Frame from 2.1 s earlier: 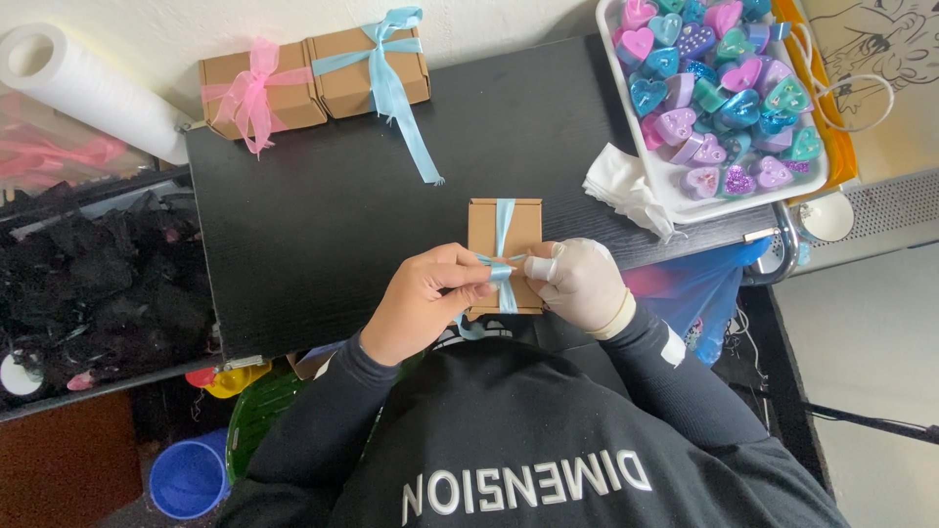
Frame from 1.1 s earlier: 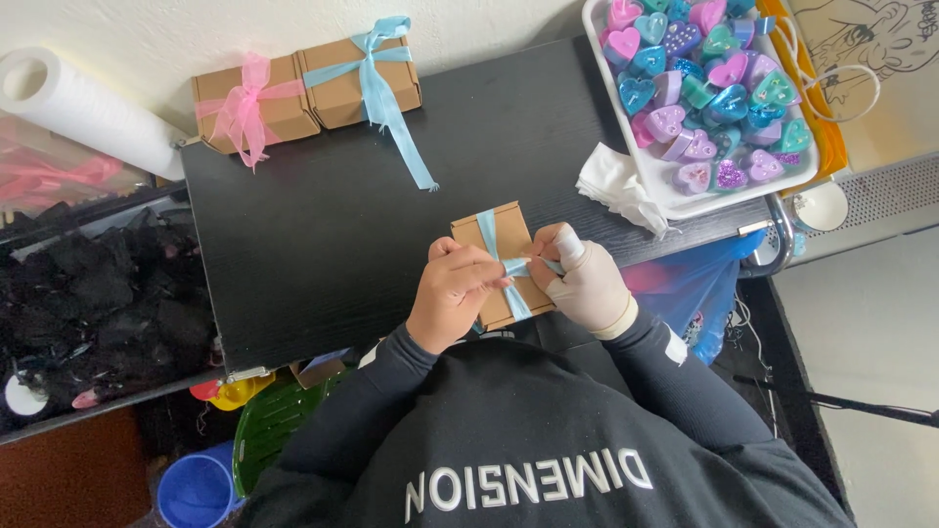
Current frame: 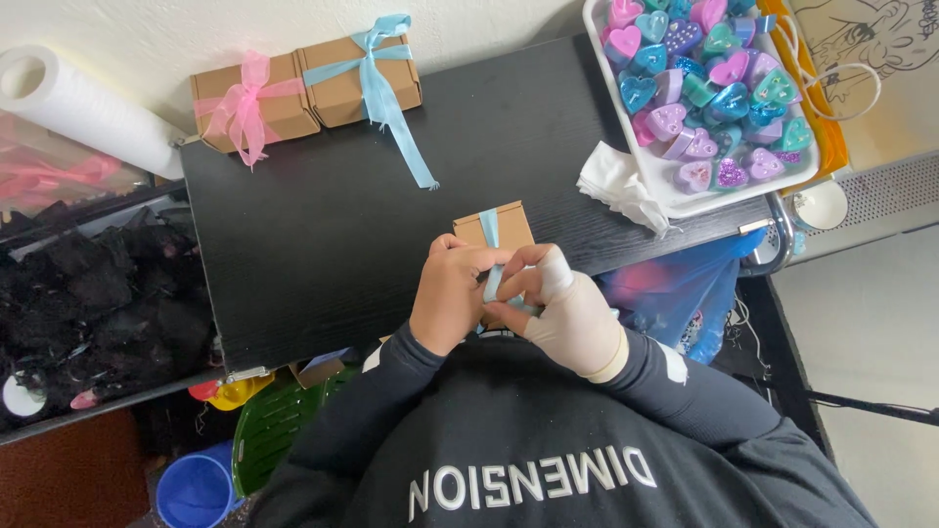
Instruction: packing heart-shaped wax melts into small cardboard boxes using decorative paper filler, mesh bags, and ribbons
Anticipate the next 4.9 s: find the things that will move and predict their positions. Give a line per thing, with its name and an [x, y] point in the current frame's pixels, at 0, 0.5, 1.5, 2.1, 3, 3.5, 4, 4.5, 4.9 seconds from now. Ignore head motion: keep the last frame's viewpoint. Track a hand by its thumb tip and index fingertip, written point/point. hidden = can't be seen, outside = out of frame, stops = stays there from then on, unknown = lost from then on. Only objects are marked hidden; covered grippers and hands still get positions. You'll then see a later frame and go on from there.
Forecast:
light blue satin ribbon: [494, 282] [508, 280] [513, 275] [504, 271] [499, 275] stops
left hand: [504, 271]/[514, 250] [507, 273]/[516, 272] [508, 284]/[496, 241] [437, 278]/[410, 264] [440, 281]/[432, 275] [442, 281]/[422, 267] [443, 283]/[424, 269] [440, 282]/[424, 271] [444, 289]/[431, 275]
right hand: [494, 309]/[519, 264] [535, 274]/[573, 246] [524, 266]/[539, 276] [555, 245]/[555, 260] [538, 273]/[551, 268] [586, 259]/[579, 270] [608, 266]/[606, 272] [564, 268]/[565, 251] [555, 253]/[552, 234]

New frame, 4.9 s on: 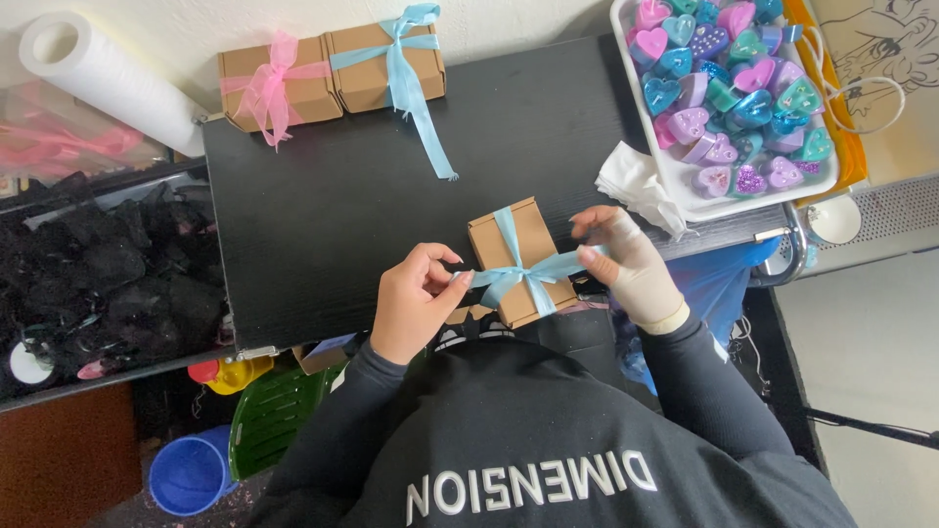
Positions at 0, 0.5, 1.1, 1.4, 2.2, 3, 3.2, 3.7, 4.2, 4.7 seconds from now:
small closed cardboard box: [521, 261] [509, 247] [518, 134] [493, 73] [485, 34] stops
light blue satin ribbon: [524, 273] [516, 253] [533, 122] [507, 56] [498, 24] stops
open cardboard box with lid flaps: hidden hidden hidden hidden hidden hidden hidden [547, 278] [589, 329] [599, 316]
left hand: [467, 277]/[455, 262] [455, 290]/[446, 267] [399, 290]/[387, 278] [397, 295]/[388, 284] [402, 299]/[398, 292] [556, 307]/[560, 265] [567, 285]/[557, 255] [545, 300]/[540, 276] [573, 364]/[562, 322] [542, 355]/[588, 316]
right hand: [581, 248]/[578, 230] [529, 310]/[513, 228] [530, 177]/[504, 130] [508, 97]/[480, 57] [529, 144]/[503, 58] [645, 358]/[639, 346] [638, 360]/[632, 345] [630, 349]/[624, 327] [631, 339]/[636, 322] [719, 326]/[751, 273]

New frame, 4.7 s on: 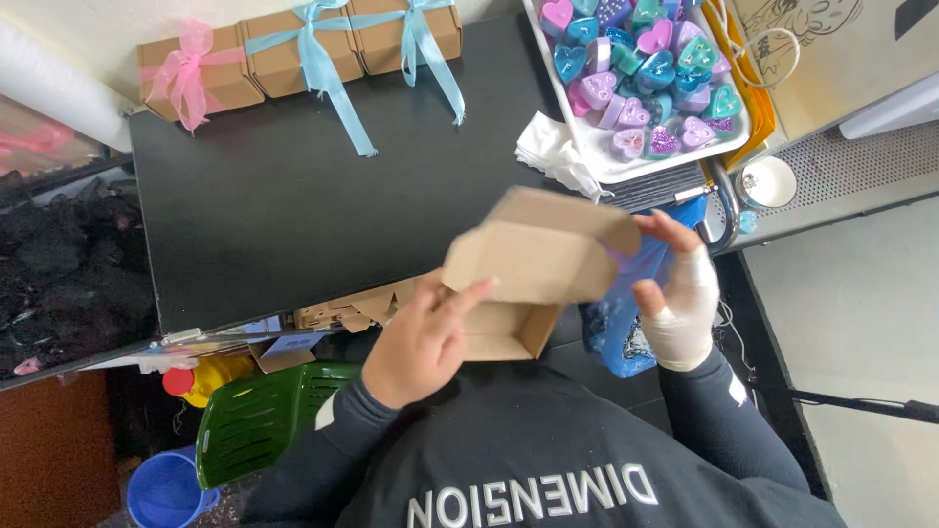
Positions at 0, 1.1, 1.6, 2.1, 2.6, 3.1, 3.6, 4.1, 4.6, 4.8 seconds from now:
open cardboard box with lid flaps: [521, 286] [448, 154] stops
clump of black and white shredded paper: hidden [649, 300] [649, 300] [609, 266] [618, 261] [630, 249] [589, 266] [600, 251] stops
blue plastic bag: [628, 301] [628, 301] [629, 268] [616, 261] [612, 259] [595, 257] [598, 255] [599, 253] [604, 247] [609, 241]
left hand: [455, 323]/[488, 277] [594, 340]/[614, 334] [588, 273]/[587, 254] [568, 258]/[560, 258] [580, 303]/[563, 257] [548, 297]/[539, 276] [543, 294]/[540, 268] [533, 297]/[534, 278] [539, 299]/[531, 264] [554, 292]/[546, 247]
right hand: [614, 277]/[639, 221] [561, 336]/[564, 331] [571, 314]/[572, 306] [565, 303]/[590, 272] [576, 280]/[586, 260] [611, 252]/[599, 240] [566, 299]/[563, 261] [588, 267]/[587, 249] [606, 256]/[594, 250] [584, 268]/[574, 258]

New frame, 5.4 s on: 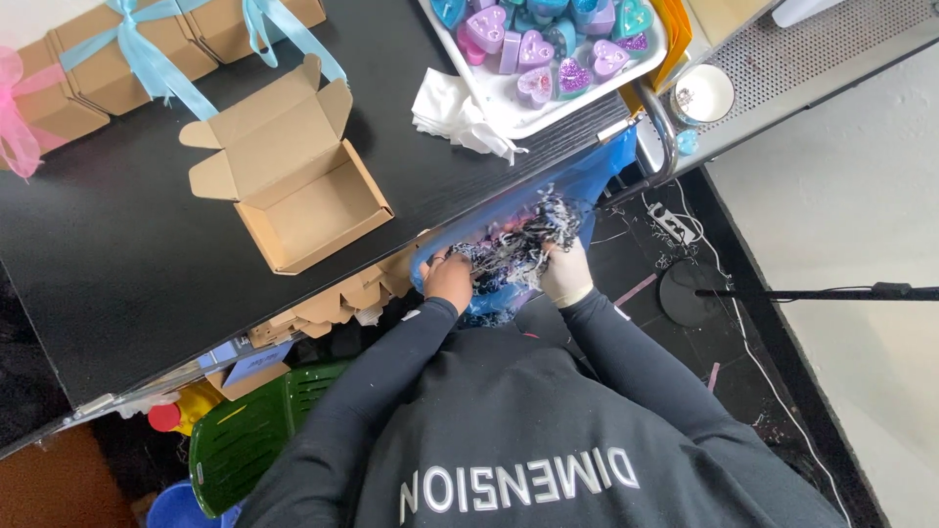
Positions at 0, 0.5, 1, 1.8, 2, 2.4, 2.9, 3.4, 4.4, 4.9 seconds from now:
clump of black and white shredded paper: [534, 238] [518, 248] [586, 217] [676, 203] [638, 217] [613, 220] [467, 287] [339, 336] [267, 290] [291, 223]
blue plastic bag: [521, 227] [520, 224] [514, 237] [518, 234] [524, 234] [469, 237] stops
left hand: [467, 273]/[471, 271] [496, 276]/[484, 238] [461, 276]/[466, 274] [473, 272]/[459, 253] [484, 265]/[475, 229] [506, 220]/[547, 231] [410, 253]/[481, 244] [346, 327]/[338, 270] [155, 266]/[228, 195] [250, 238]/[303, 199]
right hand: [544, 241]/[535, 219] [524, 255]/[513, 228] [563, 231]/[558, 223] [686, 218]/[656, 205] [645, 230]/[616, 225] [621, 231]/[593, 238] [470, 299]/[462, 267] [348, 382]/[317, 317] [296, 342]/[250, 327] [273, 301]/[201, 277]

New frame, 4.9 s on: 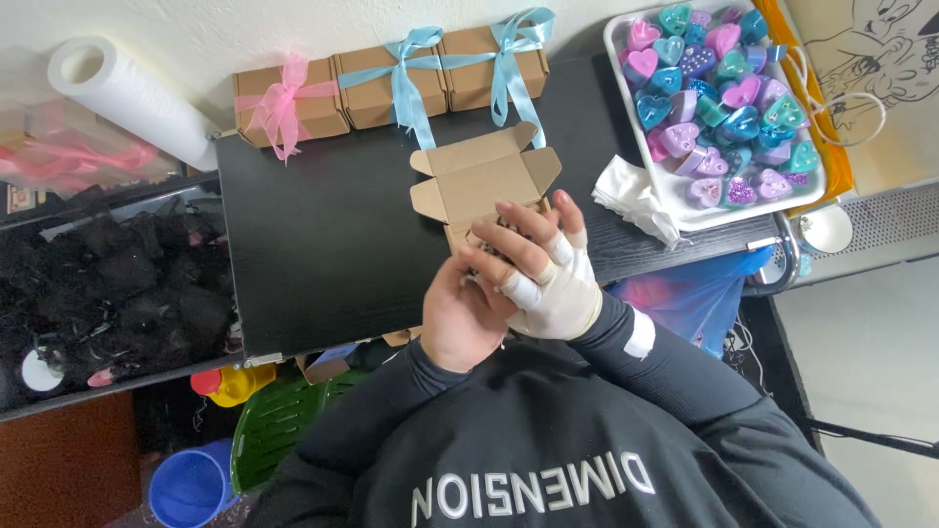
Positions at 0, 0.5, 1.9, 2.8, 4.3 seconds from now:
open cardboard box with lid flaps: [487, 198] [487, 198] [488, 209] [488, 222] [481, 225]
left hand: [459, 247]/[509, 225] [487, 244]/[520, 232] [540, 282]/[532, 194] [498, 317]/[489, 265] [485, 307]/[466, 284]
right hand: [476, 303]/[458, 273] [520, 207]/[519, 163] [524, 291]/[540, 265] [534, 314]/[535, 259] [528, 296]/[536, 266]

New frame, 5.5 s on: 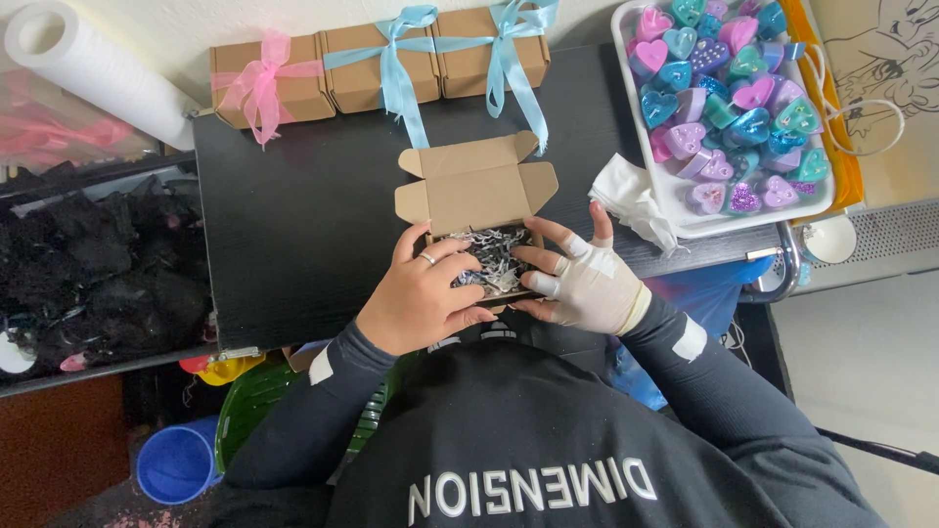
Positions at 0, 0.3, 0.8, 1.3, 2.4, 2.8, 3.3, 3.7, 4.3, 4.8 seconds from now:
left hand: [490, 320]/[473, 300] [486, 319]/[472, 302] [485, 292]/[468, 291] [489, 297]/[477, 283] [501, 298]/[498, 271] [498, 317]/[487, 296] [492, 308]/[492, 284] [494, 307]/[496, 280] [500, 316]/[497, 295] [505, 314]/[502, 275]
right hand: [521, 303]/[536, 282] [525, 301]/[544, 281] [516, 303]/[527, 279] [518, 304]/[525, 265] [517, 304]/[522, 276] [523, 300]/[536, 280] [530, 299]/[537, 281] [527, 300]/[532, 278] [523, 294]/[550, 224] [497, 313]/[527, 247]

